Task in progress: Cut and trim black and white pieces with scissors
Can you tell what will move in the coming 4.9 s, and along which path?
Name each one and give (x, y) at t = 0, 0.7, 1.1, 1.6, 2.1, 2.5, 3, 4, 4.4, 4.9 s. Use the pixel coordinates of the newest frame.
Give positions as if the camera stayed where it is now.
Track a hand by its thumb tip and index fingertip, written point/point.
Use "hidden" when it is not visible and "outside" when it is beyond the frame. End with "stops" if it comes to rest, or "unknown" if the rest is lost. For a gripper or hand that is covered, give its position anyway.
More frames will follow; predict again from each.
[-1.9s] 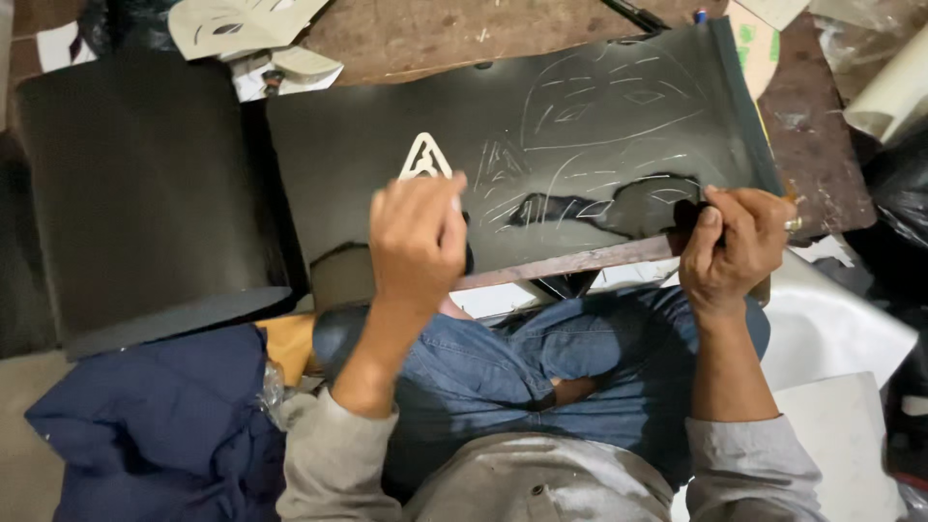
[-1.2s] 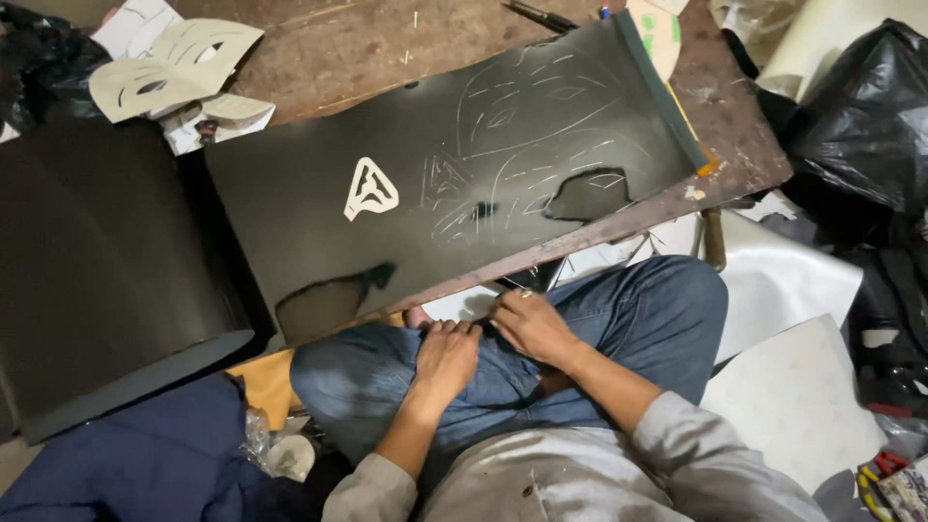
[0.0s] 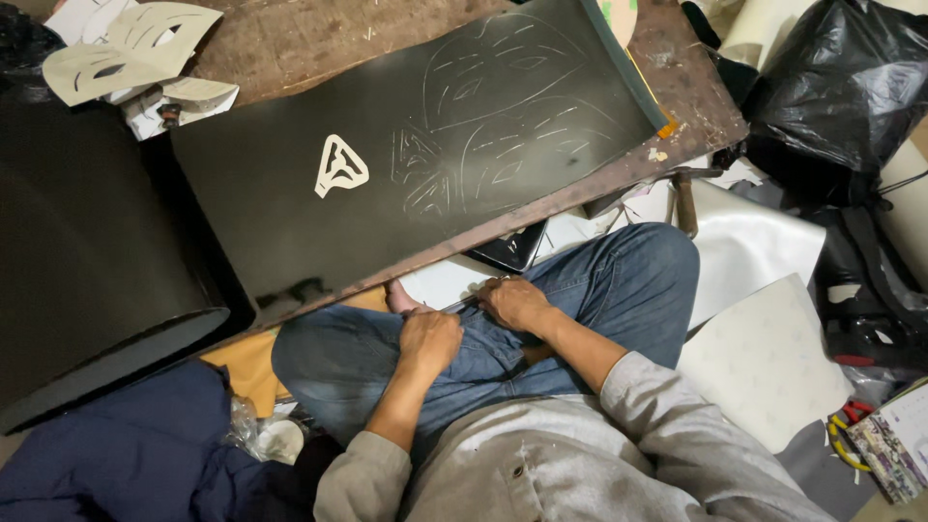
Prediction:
glossy black sheet roll: (261, 203) (261, 203) (261, 201) (260, 203) (164, 213) (212, 215) (249, 215) (191, 158) (223, 66) (227, 70)
white triangular stencil: (341, 165) (341, 165) (341, 165) (338, 165) (297, 142) (257, 119) (241, 131) (186, 98) hidden hidden
left hand: (461, 329)/(452, 332) (454, 291)/(466, 278) (418, 251)/(394, 222) (398, 229)/(386, 226) (259, 134)/(262, 141) (364, 216)/(358, 226) (3, 416)/outside (1, 322)/(2, 274) outside unknown
right hand: (480, 305)/(481, 302) (478, 299)/(492, 309) (477, 313)/(474, 308) (472, 325)/(450, 322) (484, 286)/(471, 284) (491, 276)/(460, 247) (491, 206)/(476, 221) (401, 80)/(430, 137) (394, 70)/(435, 123) (372, 92)/(397, 137)

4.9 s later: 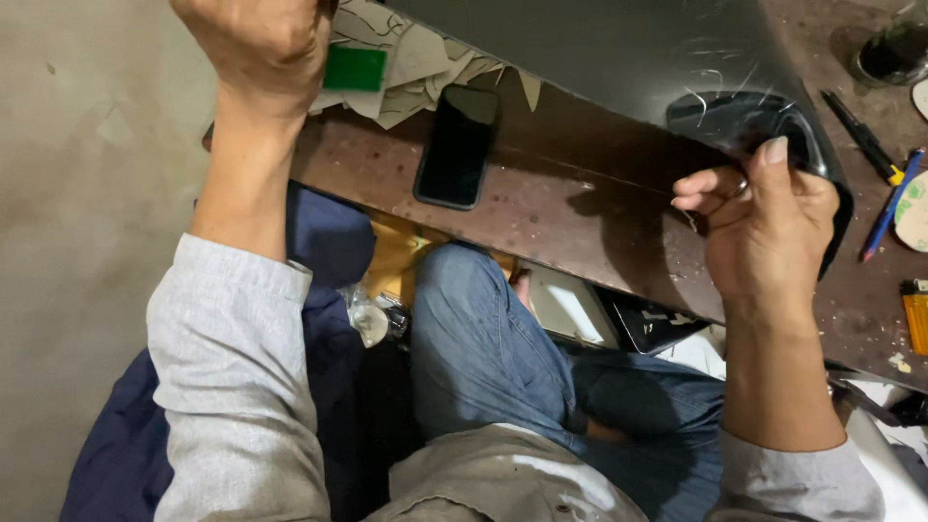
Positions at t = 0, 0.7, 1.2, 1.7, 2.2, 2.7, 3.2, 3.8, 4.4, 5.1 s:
glossy black sheet roll: (594, 43) (497, 110) (518, 142) (518, 142) (518, 142) (518, 142) (552, 139) (587, 153) (632, 163) (651, 170)
right hand: (769, 144)/(740, 188) (734, 239)/(708, 263) (828, 381)/(794, 365) (743, 491)/(750, 484) (770, 483)/(770, 477) (847, 382)/(876, 369) (879, 320)/outside (908, 322)/outside outside (867, 402)/(881, 387)

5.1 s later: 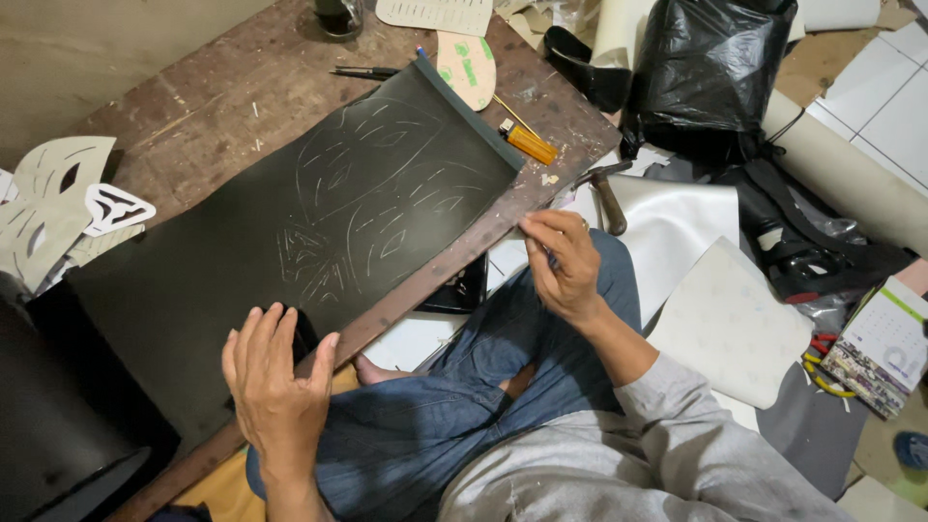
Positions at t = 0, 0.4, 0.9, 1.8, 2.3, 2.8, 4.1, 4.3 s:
red and yellow scissors: (824, 365) (824, 365) (824, 365) (824, 365) (824, 365) (824, 365) (843, 326) (833, 316)
off-white patterned sheet: (729, 319) (729, 319) (729, 319) (727, 306) (709, 306) stops
right hand: (534, 236)/(526, 224) (517, 280)/(517, 279) (574, 240)/(575, 231) (657, 355)/(681, 335) (723, 275)/(715, 286) (770, 317)/(771, 316) (812, 315)/(803, 314) (807, 308)/(797, 298)

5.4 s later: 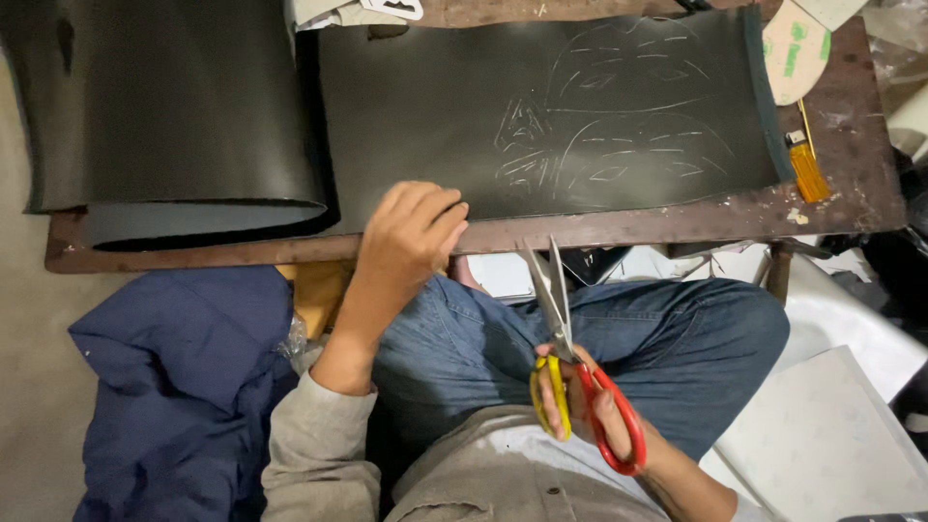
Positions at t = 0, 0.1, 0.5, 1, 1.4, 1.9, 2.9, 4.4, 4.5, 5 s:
glossy black sheet roll: (370, 130) (363, 130) (372, 140) (371, 142) (359, 145) (369, 145) (336, 150) (336, 149) stops
red and yellow scissors: (568, 362) (557, 357) (522, 306) (520, 305) (521, 304) (524, 306) (514, 284) (521, 249) (520, 248) (528, 241)
left hand: (461, 213)/(461, 211) (457, 211)/(456, 223) (471, 231)/(471, 230) (472, 244)/(472, 234) (476, 161)/(474, 115) (510, 54)/(479, 36) (494, 1)/(464, 30) (492, 33)/(460, 66) (491, 33)/(458, 66) (571, 34)/(515, 57)
right hand: (606, 394)/(540, 345) (596, 383)/(529, 336) (534, 325)/(495, 293) (518, 317)/(499, 301) (513, 319)/(502, 303) (517, 327)/(505, 304) (506, 295)/(493, 300) (518, 251)/(490, 252) (516, 250)/(494, 263) (519, 248)/(500, 262)

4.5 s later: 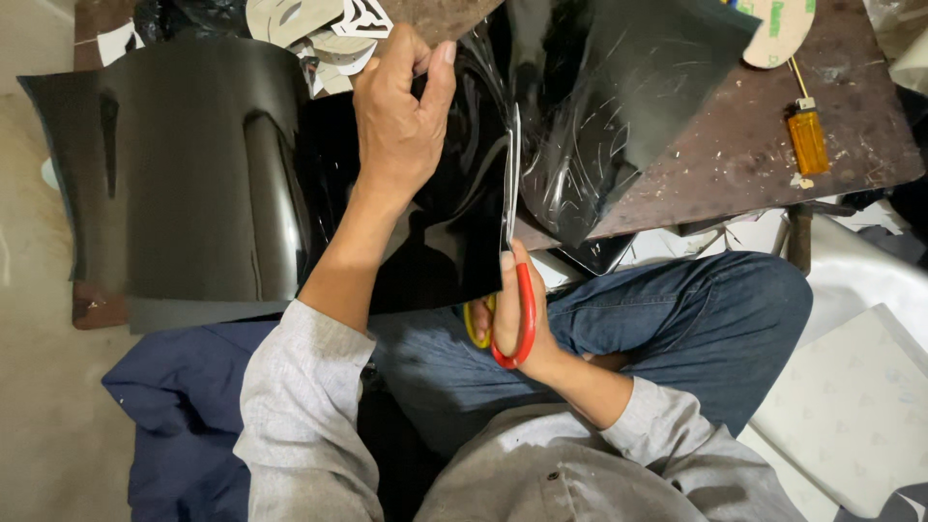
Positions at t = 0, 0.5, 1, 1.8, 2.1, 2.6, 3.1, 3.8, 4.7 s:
glossy black sheet roll: (312, 181) (311, 177) (305, 189) (312, 185) (314, 191) (309, 196) (303, 197) (283, 199) (293, 218)
red and yellow scissors: (508, 254) (512, 246) (494, 239) (498, 228) (500, 229) (513, 209) (511, 212) (514, 190) (509, 250)
left hand: (445, 48)/(420, 85) (530, 33)/(478, 65) (513, 48)/(457, 83) (500, 54)/(440, 91) (486, 45)/(443, 88) (484, 58)/(470, 100) (482, 59)/(459, 98) (484, 86)/(463, 121) (169, 209)/(65, 210)
right hand: (506, 255)/(487, 269) (508, 253)/(492, 268) (501, 247)/(467, 235) (499, 235)/(468, 227) (498, 245)/(476, 228) (530, 225)/(480, 199) (513, 229)/(482, 213) (518, 202)/(478, 208) (467, 257)/(499, 257)

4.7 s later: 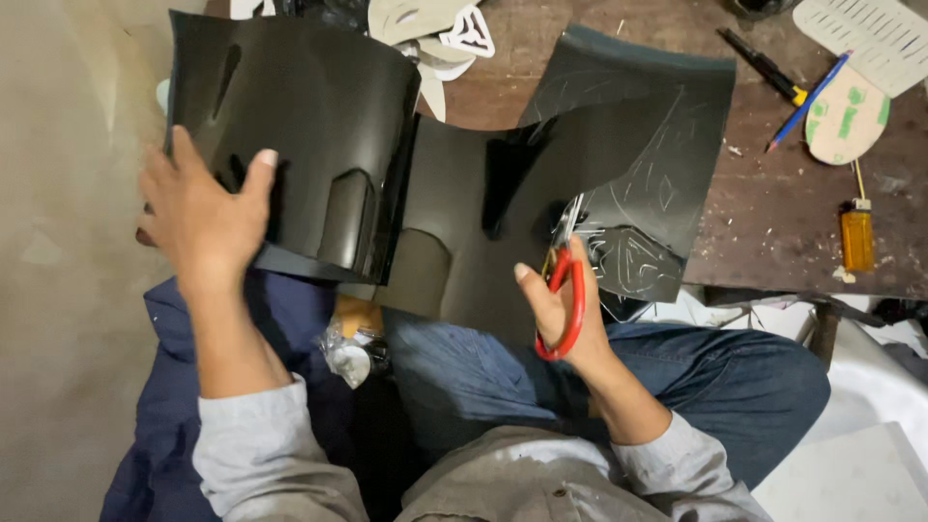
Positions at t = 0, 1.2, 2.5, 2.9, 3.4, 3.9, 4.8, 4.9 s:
glossy black sheet roll: (384, 188) (379, 182) (170, 373) (196, 383) (185, 378) (227, 381) stops
black piece with traced patterns: (660, 167) (660, 167) (660, 167) (660, 167) (660, 167) (660, 167) (630, 160) (624, 152)
red and yellow scissors: (563, 268) (461, 280) (357, 406) (455, 409) (531, 369) (704, 333) (661, 312) (650, 324)
left hand: (273, 155)/(183, 134) (412, 302)/(375, 205) (269, 412)/(211, 379) (292, 352)/(242, 328) (277, 318)/(247, 304) (497, 218)/(477, 180) (597, 243)/(579, 220) (579, 234)/(565, 210)
right hand: (522, 265)/(551, 272) (425, 218)/(461, 171) (338, 409)/(336, 409) (449, 432)/(433, 413) (517, 393)/(504, 364) (692, 349)/(667, 308) (635, 324)/(646, 295) (631, 340)/(631, 307)

